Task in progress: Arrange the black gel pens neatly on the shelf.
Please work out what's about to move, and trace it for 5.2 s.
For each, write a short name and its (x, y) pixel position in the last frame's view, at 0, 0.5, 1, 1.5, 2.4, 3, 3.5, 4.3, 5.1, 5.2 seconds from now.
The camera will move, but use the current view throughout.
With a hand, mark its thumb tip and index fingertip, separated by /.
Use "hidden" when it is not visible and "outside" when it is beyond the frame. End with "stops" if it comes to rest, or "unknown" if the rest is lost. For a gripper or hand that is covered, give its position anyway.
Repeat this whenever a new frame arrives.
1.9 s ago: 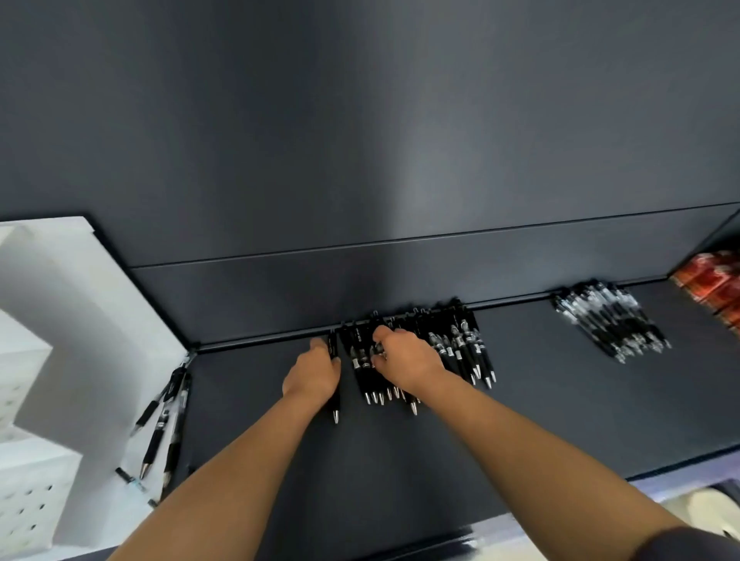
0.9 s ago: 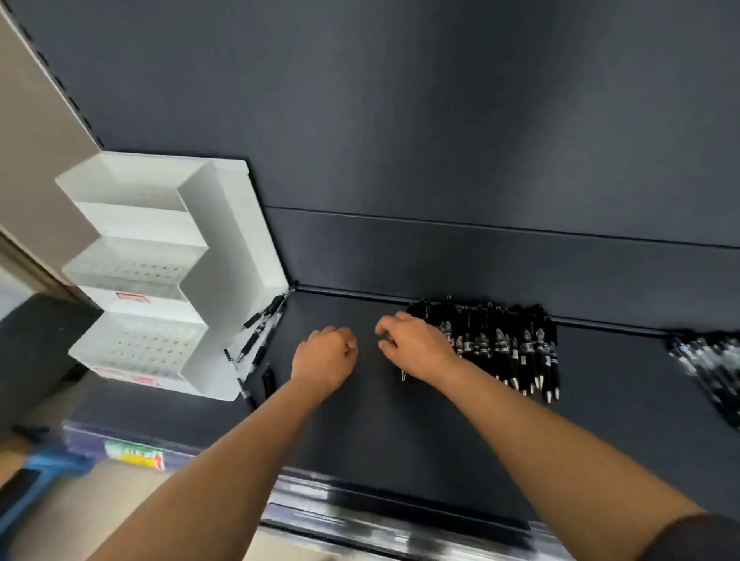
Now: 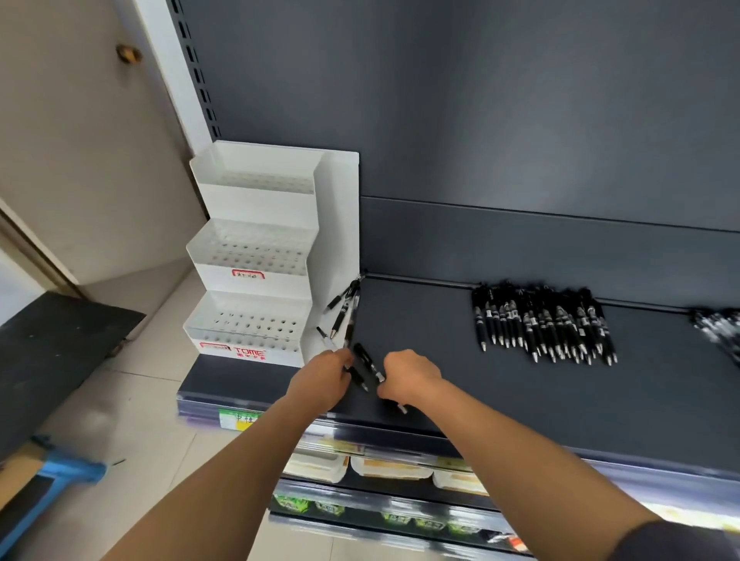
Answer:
black gel pen: (377, 375) (399, 347) (525, 325) hidden hidden hidden hidden hidden hidden hidden
clear-barrel gel pen: (342, 357) (350, 339) (460, 310) (492, 304) (689, 319) hidden hidden hidden hidden hidden
clear-barrel gel pen: (351, 322) (351, 322) (351, 322) (351, 322) (351, 322) (351, 322) (351, 322) (366, 320) (354, 340) (362, 345)
left hand: (343, 368)/(350, 360) (363, 365)/(359, 367) (466, 334)/(467, 324) (511, 321)/(510, 295) (696, 323)/(693, 316) (700, 333)/(706, 335) (660, 318)/(654, 318) (393, 351)/(392, 353) (341, 312)/(341, 302) (341, 311)/(342, 299)
right hand: (384, 388)/(395, 386) (412, 366)/(415, 362) (537, 333)/(534, 323) (546, 324)/(540, 321) (714, 321)/(720, 328) outside (703, 313)/(696, 310) (439, 319)/(437, 317) (369, 310)/(369, 315) (367, 312)/(370, 315)

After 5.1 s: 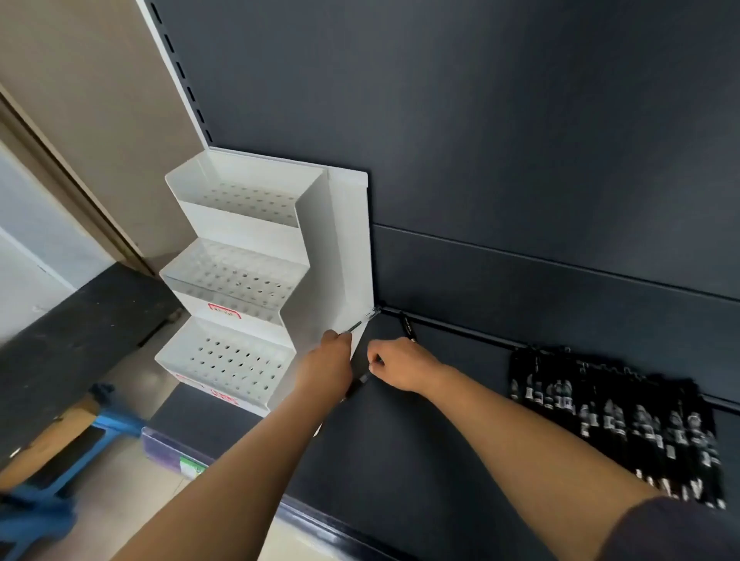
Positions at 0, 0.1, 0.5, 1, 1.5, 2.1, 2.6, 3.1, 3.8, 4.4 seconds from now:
clear-barrel gel pen: (363, 378) (371, 386) (397, 389) (425, 344) (463, 369) (509, 387) (575, 426) (683, 449) outside hidden
clear-barrel gel pen: (353, 327) (355, 328) (363, 342) (413, 342) (456, 367) (502, 384) (571, 424) (692, 452) outside hidden
black gel pen: (408, 330) (408, 330) (408, 330) (408, 330) (418, 352) (475, 369) (510, 398) (489, 383) stops
left hand: (338, 358)/(343, 343) (339, 356)/(346, 339) (351, 347)/(355, 337) (407, 349)/(406, 346) (429, 358)/(431, 341) (478, 382)/(483, 373) (508, 406)/(519, 392) (647, 435)/(655, 418) outside outside
right hand: (372, 361)/(372, 364) (368, 364)/(374, 366) (390, 371)/(384, 348) (412, 343)/(411, 342) (458, 360)/(463, 366) (506, 379)/(513, 388) (579, 422)/(593, 436) (719, 465)/outside outside outside

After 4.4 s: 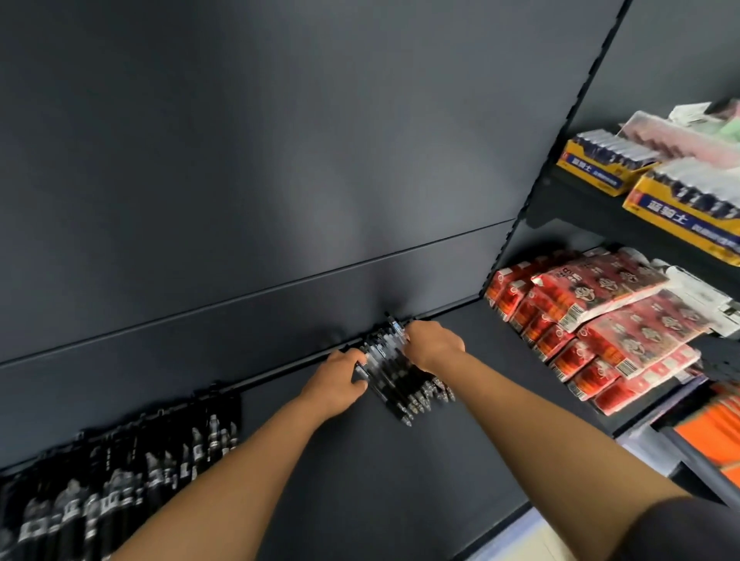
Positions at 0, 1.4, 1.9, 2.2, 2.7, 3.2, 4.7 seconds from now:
bunch of black gel pens: (121, 486) (121, 486) (121, 486) (121, 486) (126, 494) (124, 496) outside
bunch of clear-barrel gel pens: (401, 372) (412, 368) (411, 358) stops
left hand: (365, 378)/(365, 357) (377, 385)/(364, 358) (278, 437)/(279, 422) (157, 478)/(165, 457) (74, 509)/(49, 467) (34, 551)/outside outside
right hand: (421, 344)/(418, 352) (421, 341)/(418, 326) (306, 388)/(299, 374) (205, 436)/(206, 407) (199, 447)/(237, 408) (200, 454)/(226, 431) outside

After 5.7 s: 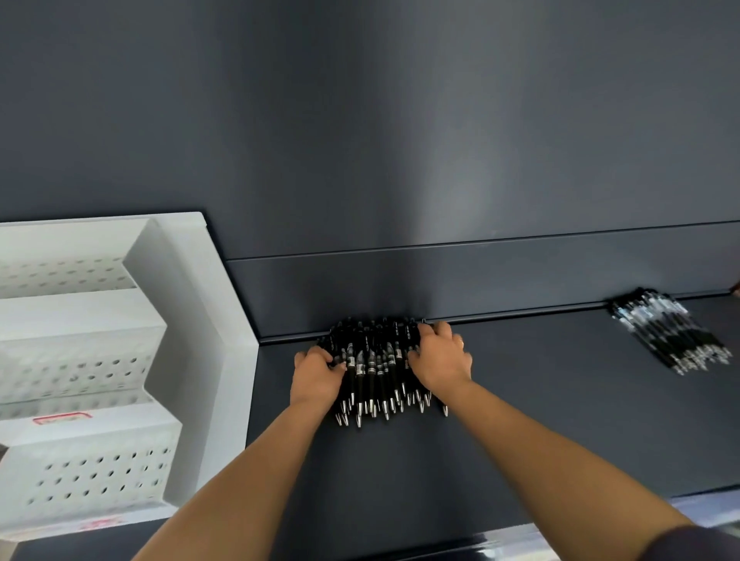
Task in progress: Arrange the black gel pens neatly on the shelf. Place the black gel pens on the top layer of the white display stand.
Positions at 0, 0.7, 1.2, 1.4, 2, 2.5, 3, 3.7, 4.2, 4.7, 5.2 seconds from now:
black gel pen: hidden hidden (333, 318) (312, 327) (60, 334) outside outside outside outside outside outside
black gel pen: hidden hidden (377, 325) (369, 325) (155, 326) outside (8, 321) (15, 325) (17, 324) (19, 345) (19, 345)
left hand: (339, 363)/(329, 359) (332, 363)/(330, 378) (325, 340)/(329, 329) (308, 336)/(319, 322) (52, 328)/(38, 321) outside outside outside outside outside (229, 271)/(243, 267)
right hand: (414, 349)/(421, 330) (373, 348)/(383, 355) (370, 332)/(374, 321) (359, 334)/(360, 326) (122, 298)/(116, 294) outside outside outside outside outside (273, 276)/(283, 278)

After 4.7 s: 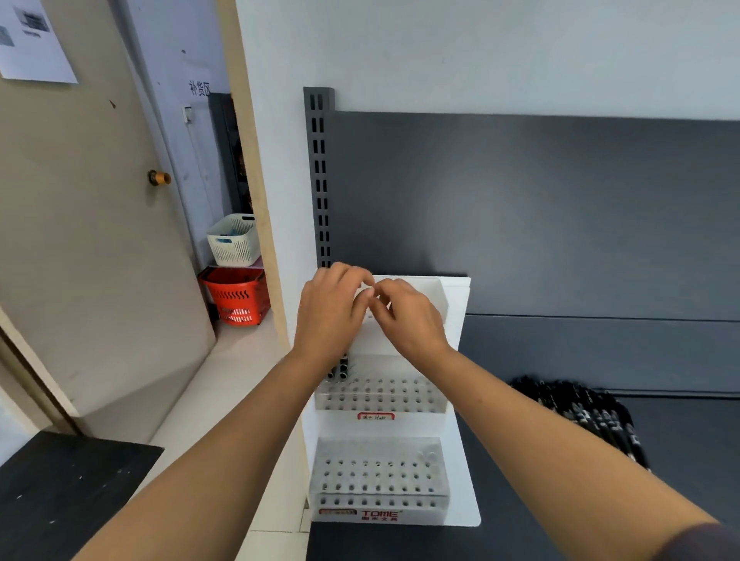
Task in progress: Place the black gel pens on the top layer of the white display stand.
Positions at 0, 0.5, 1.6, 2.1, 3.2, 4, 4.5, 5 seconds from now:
black gel pen: hidden hidden hidden hidden (466, 360) (366, 308) (372, 315) (362, 325)
black gel pen: hidden hidden hidden (582, 408) (518, 389) (403, 314) (395, 315) (388, 318)
left hand: (365, 283)/(368, 277) (538, 319)/(542, 318) (566, 420)/(543, 405) (559, 414)/(544, 419) (485, 369)/(482, 357) (374, 288)/(373, 277) (374, 294)/(374, 267) (364, 305)/(362, 278)
right hand: (371, 292)/(370, 294) (538, 329)/(536, 332) (578, 413)/(580, 412) (587, 400)/(585, 392) (521, 359)/(519, 348) (410, 279)/(406, 271) (403, 277)/(397, 278) (396, 280)/(389, 282)

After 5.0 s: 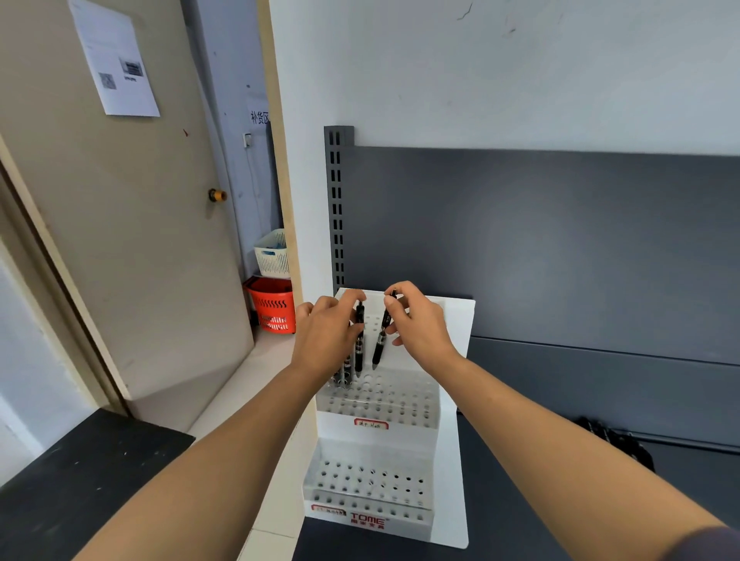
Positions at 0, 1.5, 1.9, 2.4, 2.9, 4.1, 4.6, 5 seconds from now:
black gel pen: (360, 335) (362, 355) stops
black gel pen: (383, 331) (373, 358) stops
black gel pen: hidden hidden hidden hidden hidden (613, 433) (492, 400) (394, 330)
black gel pen: hidden hidden hidden hidden hidden (647, 450) (520, 413) (433, 339)
left hand: (360, 317)/(360, 293) (478, 316)/(478, 313) (606, 419)/(606, 414) (593, 448)/(588, 444) (593, 431)/(574, 420) (617, 428)/(608, 387) (488, 368)/(492, 337) (395, 308)/(395, 283)
right hand: (390, 295)/(384, 297) (477, 323)/(478, 318) (647, 420)/(636, 421) (656, 454)/(649, 458) (608, 433)/(613, 439) (643, 403)/(638, 404) (518, 355)/(513, 360) (439, 297)/(435, 302)

